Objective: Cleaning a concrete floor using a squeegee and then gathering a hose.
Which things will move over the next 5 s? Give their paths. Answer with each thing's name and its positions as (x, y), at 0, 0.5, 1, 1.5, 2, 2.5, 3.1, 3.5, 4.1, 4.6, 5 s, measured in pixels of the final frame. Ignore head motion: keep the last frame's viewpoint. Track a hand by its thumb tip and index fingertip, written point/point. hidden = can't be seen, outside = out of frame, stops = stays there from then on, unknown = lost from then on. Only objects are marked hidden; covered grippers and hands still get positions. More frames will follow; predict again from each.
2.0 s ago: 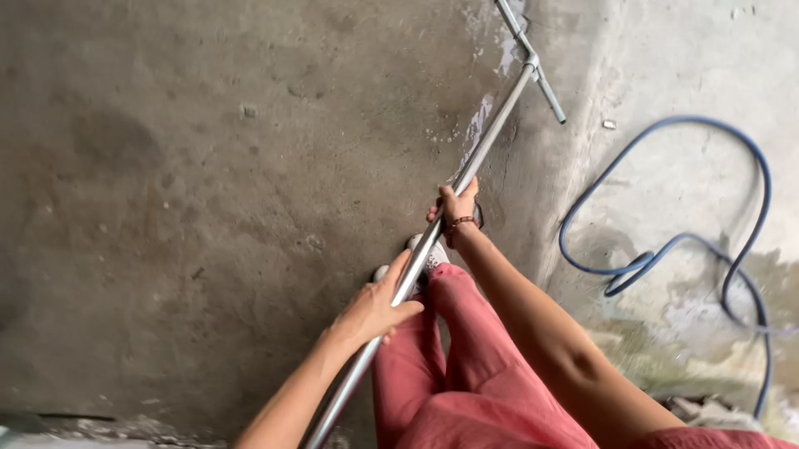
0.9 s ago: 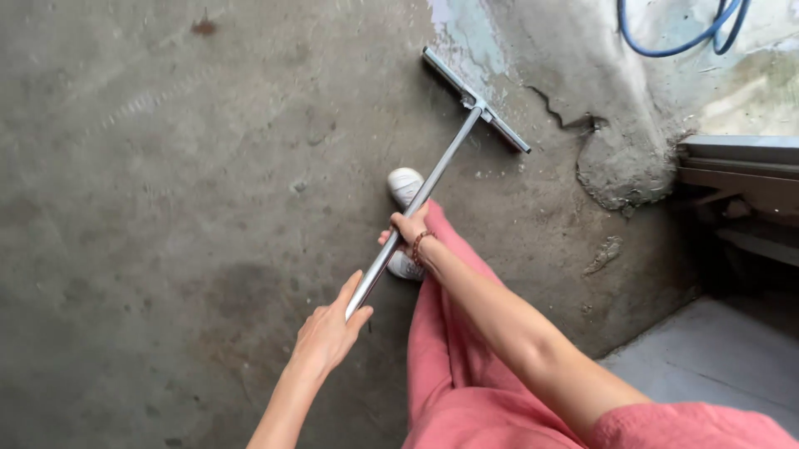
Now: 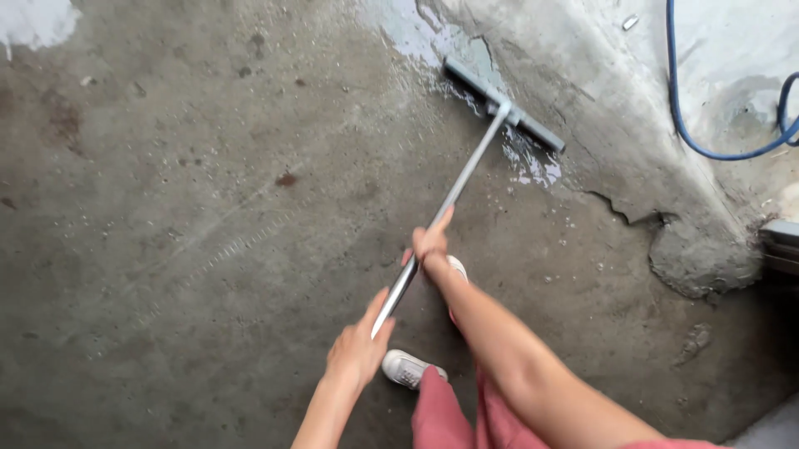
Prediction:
long metal floor squeegee with blue grip: (439, 218) (465, 281) (428, 341) (573, 367) (553, 405) (590, 411) (474, 377) (357, 334) (483, 342) (386, 290) (196, 220)
left hand: (390, 323)/(381, 290) (406, 365)/(409, 326) (362, 441)/(367, 398) (526, 443)/(527, 402) outside outside/(565, 438) outside/(392, 448) outside/(166, 429) (328, 407)/(340, 379) (103, 339)/(136, 301) outside
right hand: (419, 234)/(457, 210) (452, 272)/(486, 260) (399, 337)/(434, 327) (546, 353)/(581, 347) (503, 405)/(540, 401) (577, 382)/(604, 384) (482, 329)/(511, 334) (376, 281)/(415, 288) (523, 309)/(534, 327) (437, 262)/(450, 270) (299, 199)/(333, 221)

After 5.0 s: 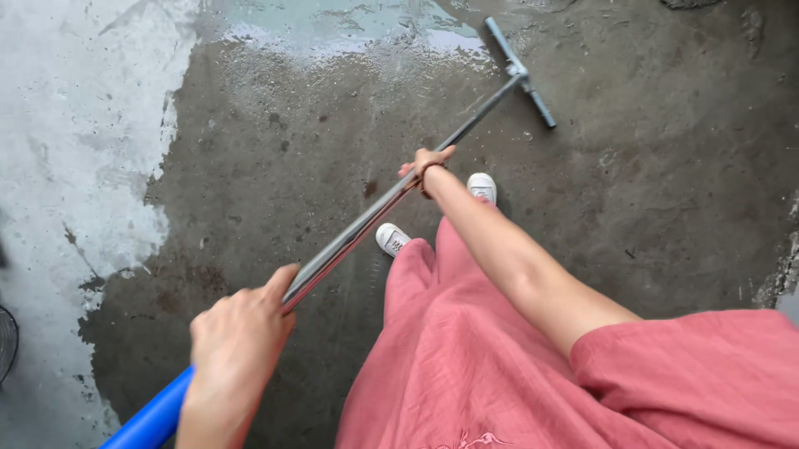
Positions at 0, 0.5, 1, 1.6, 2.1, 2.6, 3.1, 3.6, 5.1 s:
long metal floor squeegee with blue grip: (409, 180) (464, 166) (540, 188) (264, 223) (270, 181) (387, 109) (283, 208) (106, 372) (197, 192)
left hand: (289, 314)/(290, 267) (340, 273)/(354, 211) (481, 228)/(508, 193) (55, 371)/(78, 302) (76, 318)/(98, 261) (273, 159)/(283, 124) (136, 355)/(138, 300) outside (64, 370)/(67, 318)
right hand: (423, 150)/(450, 150) (468, 144)/(491, 139) (553, 162)/(559, 167) (302, 188)/(334, 183) (318, 148)/(344, 143) (429, 92)/(447, 91) (324, 182)/(361, 164) (121, 344)/(180, 313) (244, 164)/(277, 134)

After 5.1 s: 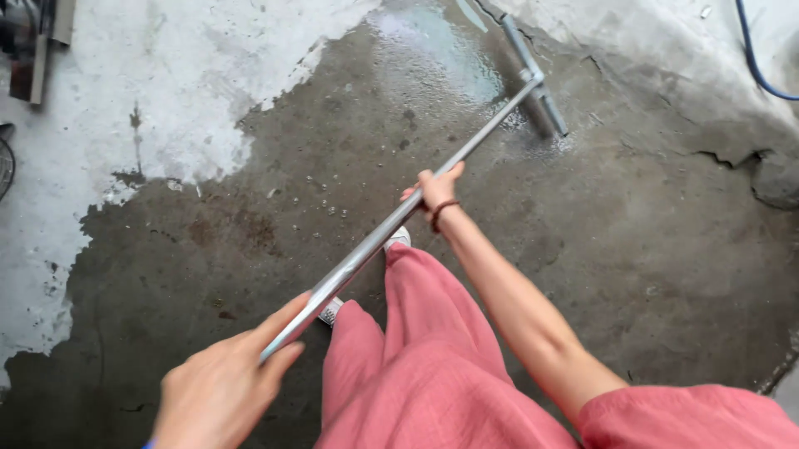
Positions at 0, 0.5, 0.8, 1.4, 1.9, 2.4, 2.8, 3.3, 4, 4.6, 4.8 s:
long metal floor squeegee with blue grip: (416, 200) (398, 205) (401, 178) (341, 273) outside (353, 384) (382, 346) (180, 437) (91, 413) (178, 328) (145, 397)
left hand: (296, 352)/(300, 290) (307, 371)/(304, 315) (331, 325)/(322, 276) outside/(235, 403) outside outside outside/(274, 440) outside outside outside outside
right hand: (421, 175)/(458, 161) (405, 186)/(443, 163) (410, 150)/(441, 125) (357, 235)/(393, 210) (194, 396)/(245, 357) (401, 315)/(424, 308) (430, 276)/(435, 279) (246, 353)/(249, 356) (161, 336)/(173, 340) (243, 255)/(256, 248) (208, 323)/(233, 308)

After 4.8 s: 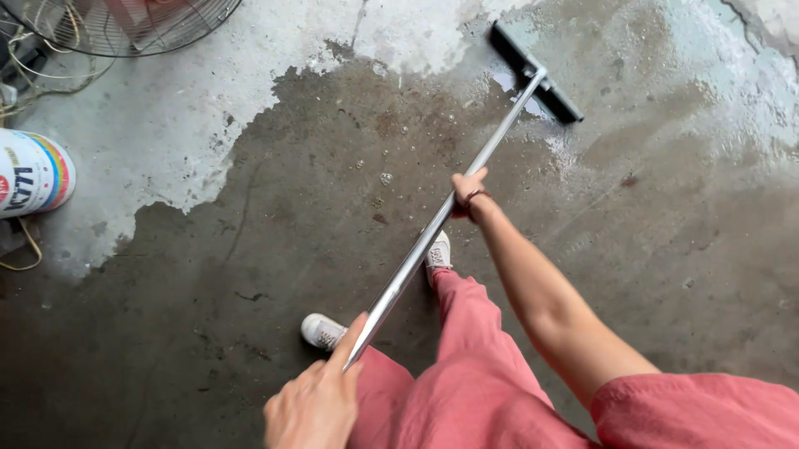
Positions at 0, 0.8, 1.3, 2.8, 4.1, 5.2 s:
long metal floor squeegee with blue grip: (451, 203) (296, 390) (409, 336) (212, 308) outside outside
left hand: (356, 370)/(354, 310) outside outside/(272, 438) outside/(64, 415) outside outside
right hand: (456, 177)/(473, 173) (327, 323)/(351, 312) (435, 284)/(472, 283) (276, 253)/(300, 241) outside outside

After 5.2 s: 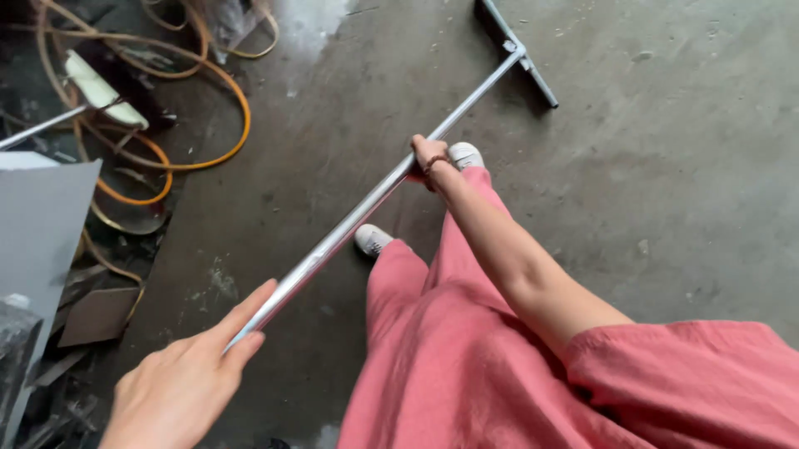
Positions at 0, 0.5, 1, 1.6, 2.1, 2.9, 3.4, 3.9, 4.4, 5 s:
long metal floor squeegee with blue grip: (409, 162) (322, 218) (464, 8) (426, 141) (327, 304) (525, 159) (370, 262) (216, 375) (332, 243) (220, 385)
left hand: (255, 343)/(261, 285) outside/(152, 399) (428, 127)/(418, 84) (380, 331)/(368, 281) outside (462, 255)/(468, 222) (256, 447)/(261, 399) outside (246, 408)/(242, 373) outside
right hand: (414, 139)/(412, 154) (327, 191)/(333, 200) outside (425, 109)/(443, 108) (335, 264)/(345, 268) (552, 113)/(543, 128) (396, 204)/(398, 213) (242, 318)/(247, 329) (370, 176)/(374, 191) (266, 309)/(289, 300)

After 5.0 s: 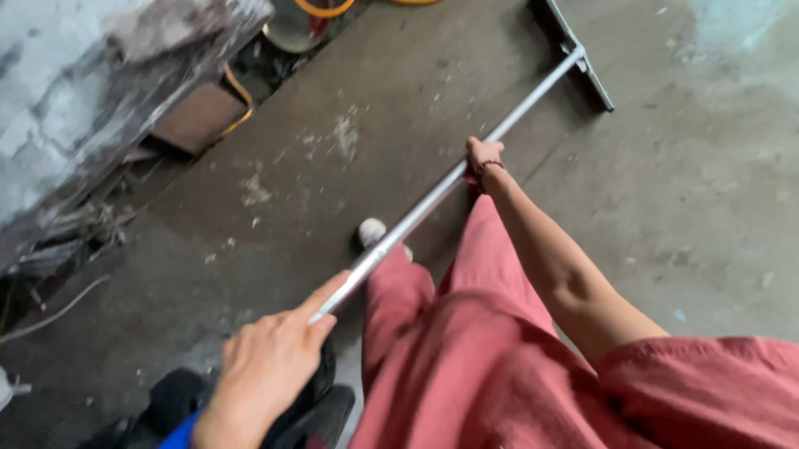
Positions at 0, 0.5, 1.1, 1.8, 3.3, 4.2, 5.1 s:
long metal floor squeegee with blue grip: (462, 168) (328, 224) (455, 210) (116, 238) (96, 288) outside outside
left hand: (327, 321)/(339, 268) (86, 446)/(113, 389) (282, 316)/(312, 269) outside outside outside outside
right hand: (469, 143)/(486, 149) (345, 191)/(353, 204) (488, 180)/(502, 185) (191, 196)/(225, 198) (175, 246)/(207, 245) (5, 265)/(76, 271) outside/(18, 276)

